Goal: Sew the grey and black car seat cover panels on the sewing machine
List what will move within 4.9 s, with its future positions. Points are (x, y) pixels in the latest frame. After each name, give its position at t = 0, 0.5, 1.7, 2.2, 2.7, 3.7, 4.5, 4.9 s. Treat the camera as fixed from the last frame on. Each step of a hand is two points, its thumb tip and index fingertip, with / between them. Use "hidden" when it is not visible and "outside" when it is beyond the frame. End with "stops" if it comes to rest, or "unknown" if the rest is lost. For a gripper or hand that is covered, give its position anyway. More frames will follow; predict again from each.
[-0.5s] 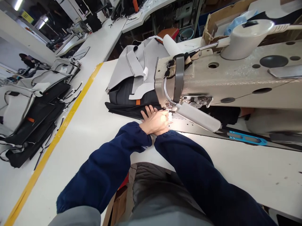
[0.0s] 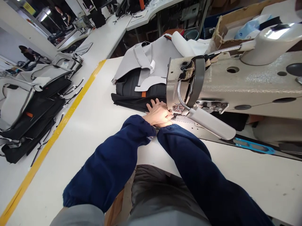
grey and black car seat cover: (144, 77) (141, 79) hidden hidden (107, 136) (107, 136) (85, 160) (90, 163)
curved grey and black fabric strip: hidden hidden hidden hidden (227, 189) (141, 113) (144, 107) (150, 107)
left hand: (171, 114)/(170, 109) (125, 108)/(131, 99) unknown

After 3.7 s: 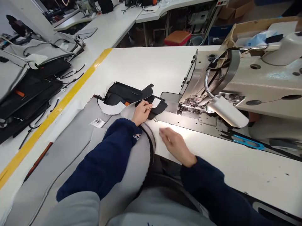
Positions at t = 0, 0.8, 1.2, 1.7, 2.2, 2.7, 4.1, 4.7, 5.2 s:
grey and black car seat cover: (90, 148) (96, 141) (102, 144) (113, 144) (113, 143) (118, 140) (123, 135) (125, 133) (121, 126)
curved grey and black fabric strip: (152, 104) (155, 98) (162, 99) (172, 101) (174, 107) (173, 107) (179, 108) (174, 106) (178, 107)
left hand: (150, 108)/(153, 108) (155, 109)/(159, 113) (162, 114)/(168, 112) (174, 120)/(179, 114) (168, 121)/(171, 121) (174, 118)/(175, 117) (172, 121)/(174, 123) (179, 116)/(178, 119) (156, 123)/(152, 115)
right hand: (158, 136)/(153, 128) (153, 121)/(150, 119) (161, 123)/(158, 121) (173, 129)/(167, 128) (173, 128)/(169, 127) (178, 121)/(174, 121) (185, 137)/(175, 134) (182, 125)/(175, 122) (185, 133)/(178, 122)

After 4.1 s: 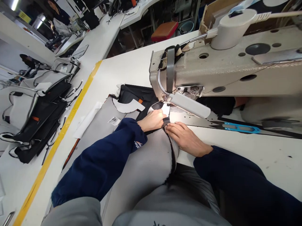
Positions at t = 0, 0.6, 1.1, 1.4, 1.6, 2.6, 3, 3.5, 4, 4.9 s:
grey and black car seat cover: (113, 141) (116, 139) (112, 132) (118, 120) (120, 132) (121, 132) (126, 135) (128, 119) (118, 115) (118, 112)
left hand: (161, 119)/(164, 120) (167, 113)/(168, 115) (147, 124)/(143, 116) (170, 140)/(157, 139) (185, 156)/(170, 153) (164, 115)/(165, 117) (148, 136)/(143, 129) (137, 109)/(144, 103) (166, 113)/(164, 113) (165, 109)/(166, 112)
right hand: (173, 133)/(164, 131) (171, 121)/(165, 119) (174, 129)/(167, 119) (168, 135)/(160, 124) (171, 132)/(163, 121) (173, 122)/(166, 120) (169, 114)/(166, 115) (167, 122)/(168, 124) (162, 129)/(161, 122) (159, 128)/(157, 125)

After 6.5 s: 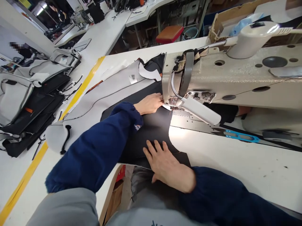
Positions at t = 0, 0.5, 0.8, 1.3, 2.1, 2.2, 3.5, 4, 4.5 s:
grey and black car seat cover: (116, 107) (117, 108) (118, 110) (117, 109) (121, 110) (119, 111) (115, 110) stops
curved grey and black fabric strip: (164, 105) (165, 108) (163, 108) (157, 101) (160, 107) (165, 115) (167, 112) (163, 116) (169, 114)
left hand: (160, 105)/(161, 106) (161, 113)/(162, 115) (165, 118)/(165, 120) (166, 120)/(168, 119) (153, 114)/(155, 116) (159, 124)/(159, 124) (166, 119)/(168, 118) (170, 122)/(168, 124) (167, 121)/(169, 120)
right hand: (151, 173)/(145, 148) (151, 150)/(147, 140) (155, 147)/(149, 138) (159, 142)/(156, 142) (165, 164)/(153, 154) (164, 161)/(152, 152) (158, 135)/(154, 129) (170, 137)/(166, 135) (154, 134)/(148, 130)

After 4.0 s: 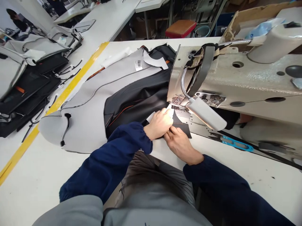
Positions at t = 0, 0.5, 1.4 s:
curved grey and black fabric strip: (163, 114) (168, 113) (167, 109)
left hand: (169, 121)/(167, 123) (166, 119)/(168, 119) (164, 116)/(163, 116)
right hand: (167, 135)/(163, 133) (151, 131)/(145, 126) (155, 137)/(156, 125)

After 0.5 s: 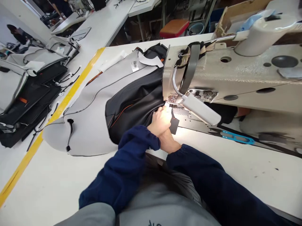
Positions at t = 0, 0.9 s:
right hand: (152, 131)/(145, 127) (156, 136)/(156, 125)

